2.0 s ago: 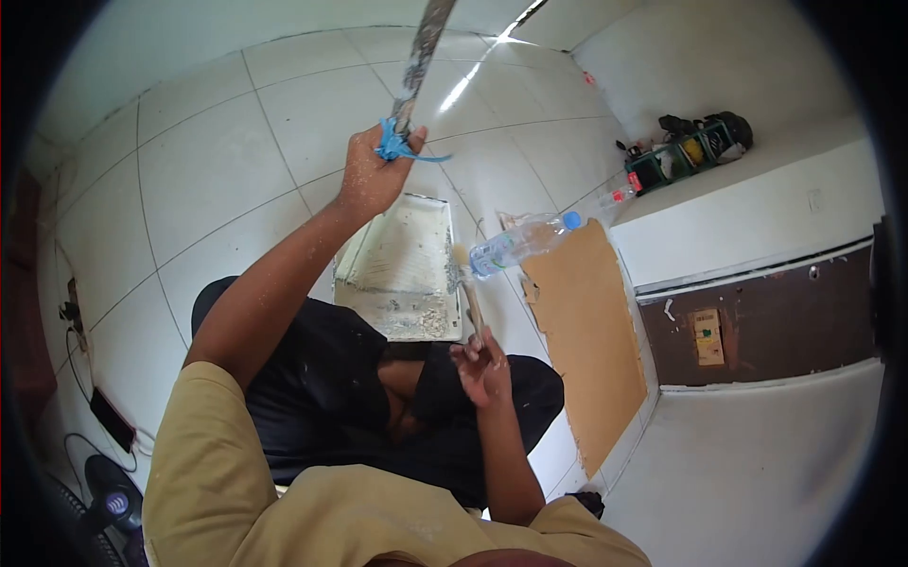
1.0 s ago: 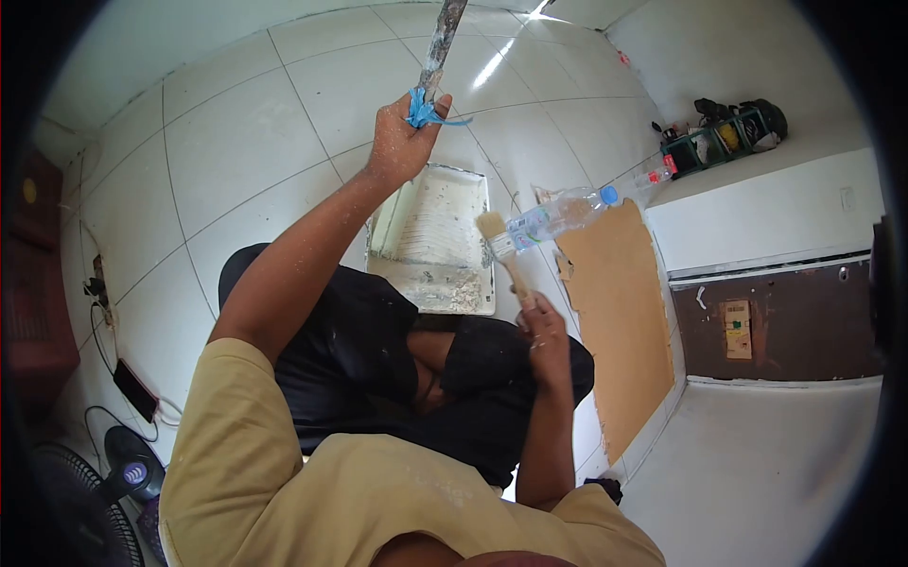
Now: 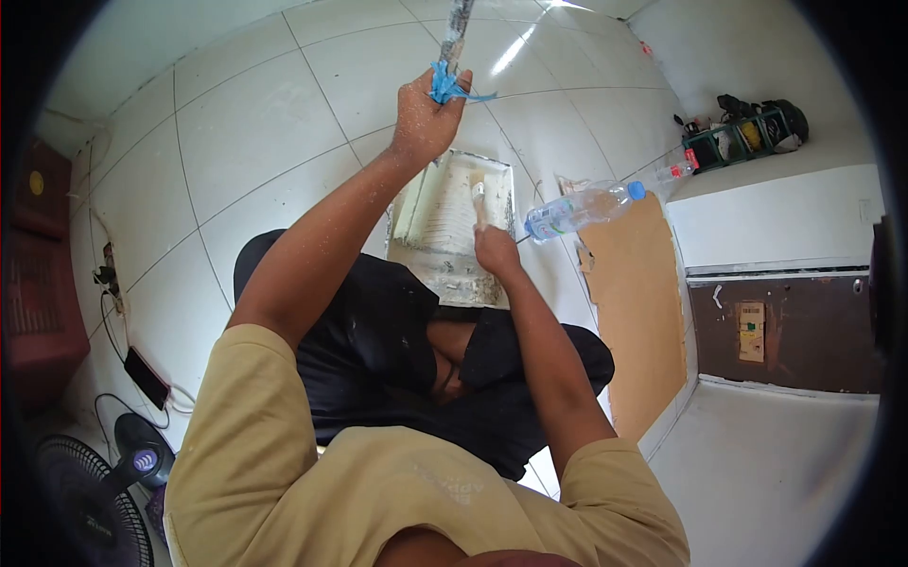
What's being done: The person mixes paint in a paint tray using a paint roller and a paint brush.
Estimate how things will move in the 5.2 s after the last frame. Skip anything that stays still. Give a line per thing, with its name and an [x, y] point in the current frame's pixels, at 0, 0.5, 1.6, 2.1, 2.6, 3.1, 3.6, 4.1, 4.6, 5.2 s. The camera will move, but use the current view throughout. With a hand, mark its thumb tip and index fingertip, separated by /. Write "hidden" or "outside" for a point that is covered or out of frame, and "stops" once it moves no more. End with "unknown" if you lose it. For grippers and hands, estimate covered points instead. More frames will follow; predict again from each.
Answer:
paint roller on wooden pole with blue tie: [447, 68] [451, 69] [436, 71] [464, 94] [499, 102] [489, 96] [465, 74] [492, 93] [477, 83] [465, 84]
paintbrush with wooden handle: [480, 207] [509, 184] [545, 228] [537, 266] [527, 274] [528, 277] [526, 252] [581, 230] [494, 246] [494, 252]
left hand: [477, 79]/[455, 104] [474, 82]/[455, 105] [475, 75]/[453, 103] [521, 93]/[488, 116] [521, 109]/[498, 127] [511, 107]/[486, 126] [495, 89]/[467, 108] [514, 113]/[485, 123] [502, 102]/[475, 115] [498, 95]/[468, 116]
right hand: [478, 223]/[484, 234] [490, 210]/[484, 229] [549, 258]/[545, 283] [559, 274]/[557, 294] [564, 273]/[561, 294] [555, 273]/[562, 296] [547, 271]/[544, 286] [542, 262]/[547, 256] [512, 280]/[521, 277] [512, 276]/[517, 288]

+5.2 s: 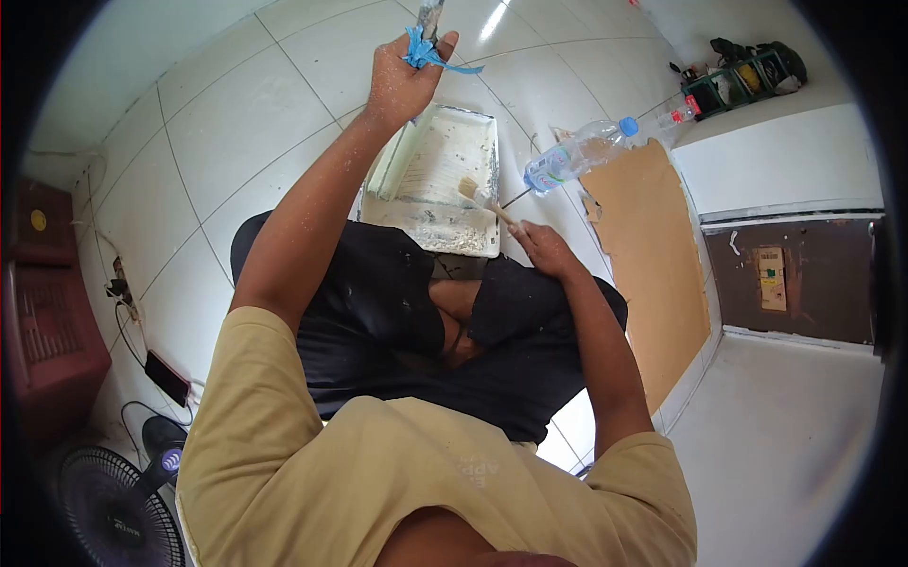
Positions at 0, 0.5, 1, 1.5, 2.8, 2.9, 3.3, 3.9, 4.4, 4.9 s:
paint roller on wooden pole with blue tie: [424, 38] [403, 26] [449, 55] [432, 59] [429, 43] [431, 40] [363, 8] [412, 97] [380, 117] [380, 87]
paintbrush with wooden handle: [491, 206] [508, 198] [567, 178] [504, 191] [525, 184] [514, 221] [499, 196] [502, 160] [465, 150] [441, 178]
left hand: [459, 43]/[433, 69] [461, 23]/[435, 49] [477, 62]/[457, 85] [468, 61]/[449, 85] [462, 44]/[442, 66] [461, 42]/[442, 66] outside/[404, 28] [420, 19]/[409, 47] outside/[381, 27] outside/[375, 28]
right hand: [512, 227]/[520, 240] [529, 199]/[536, 224] [590, 189]/[577, 213] [538, 217]/[530, 226] [559, 208]/[547, 221] [545, 223]/[545, 238] [531, 220]/[532, 231] [536, 193]/[525, 195] [462, 195]/[469, 199] [441, 204]/[451, 215]

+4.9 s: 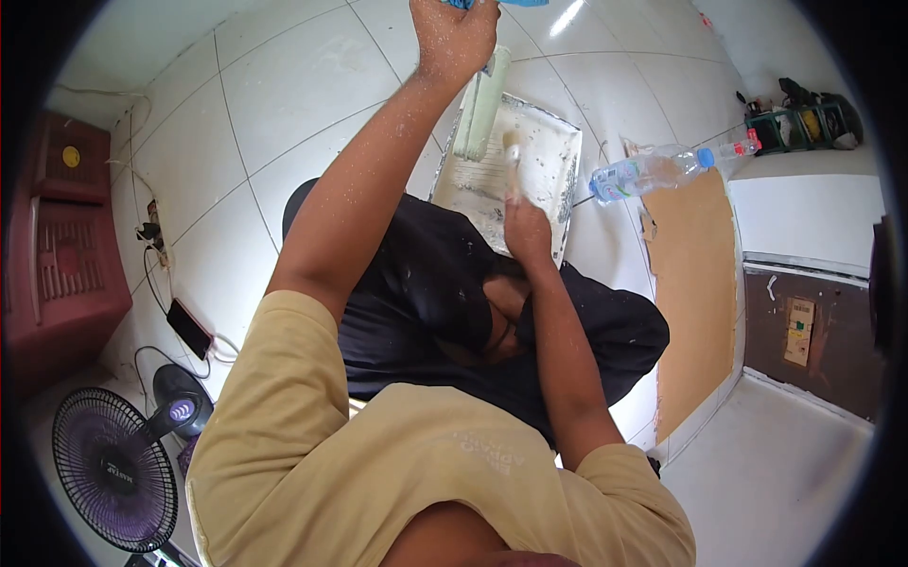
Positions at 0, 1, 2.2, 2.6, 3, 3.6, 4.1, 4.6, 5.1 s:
paint roller on wooden pole with blue tie: [482, 68] [493, 10] [509, 29] [527, 29] [535, 59] [569, 51] [584, 58] [575, 54] [554, 19]
paintbrush with wooden handle: [512, 170] [562, 168] [602, 206] [588, 198] [569, 227] [626, 195] [560, 223] [603, 209] [588, 226]
left hand: outside/[486, 4] [542, 0]/[515, 29] [539, 32]/[521, 59] [580, 23]/[555, 57] [578, 58]/[546, 87] [593, 67]/[568, 82] [596, 74]/[577, 81] [591, 75]/[573, 73] [599, 28]/[576, 55]
right hand: [509, 197]/[516, 210] [574, 194]/[567, 214] [624, 237]/[614, 252] [609, 245]/[606, 248] [596, 241]/[596, 244] [657, 233]/[638, 243] [609, 230]/[612, 258] [626, 240]/[619, 257] [608, 242]/[612, 234]

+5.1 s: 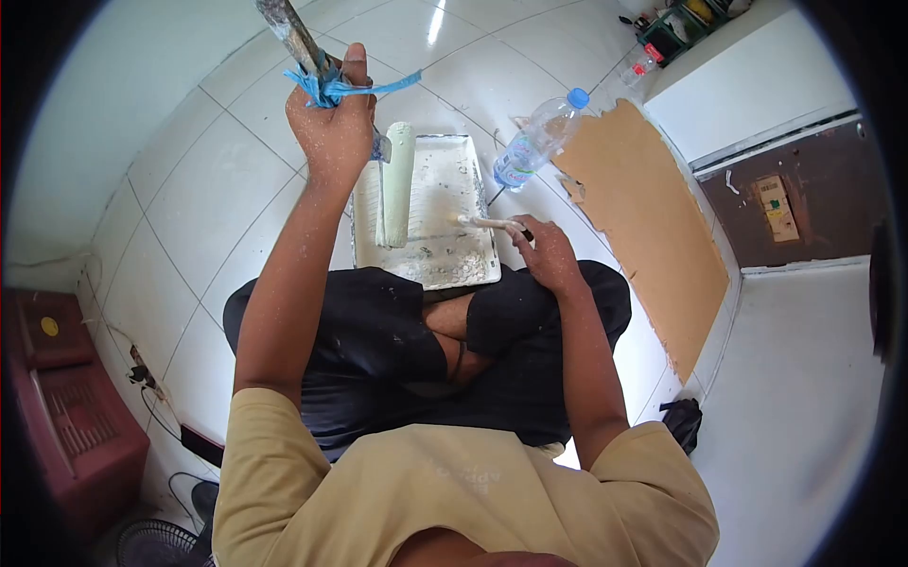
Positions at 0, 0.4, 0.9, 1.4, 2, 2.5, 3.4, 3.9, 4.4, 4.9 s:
paint roller on wooden pole with blue tie: [321, 77] [395, 89] [395, 87] [424, 87] [298, 87] [342, 83] [346, 79] [291, 74] [329, 78] [309, 88]
paintbrush with wooden handle: [490, 224] [505, 240] [491, 250] [497, 225] [516, 187] [492, 204] [513, 151] [480, 216] [486, 218] [494, 196]
left hand: [364, 54]/[357, 93] [423, 88]/[410, 109] [421, 92]/[406, 109] [422, 104]/[411, 89] [335, 61]/[330, 96] [362, 81]/[354, 102] [368, 80]/[361, 99] [336, 56]/[327, 90] [362, 69]/[351, 96] [341, 74]/[332, 103]
right hand: [514, 231]/[517, 220] [546, 238]/[552, 242] [523, 258]/[532, 252] [524, 252]/[540, 254] [537, 222]/[517, 221] [531, 217]/[530, 225] [551, 191]/[533, 185] [514, 216]/[511, 214] [528, 212]/[522, 217] [520, 209]/[521, 215]

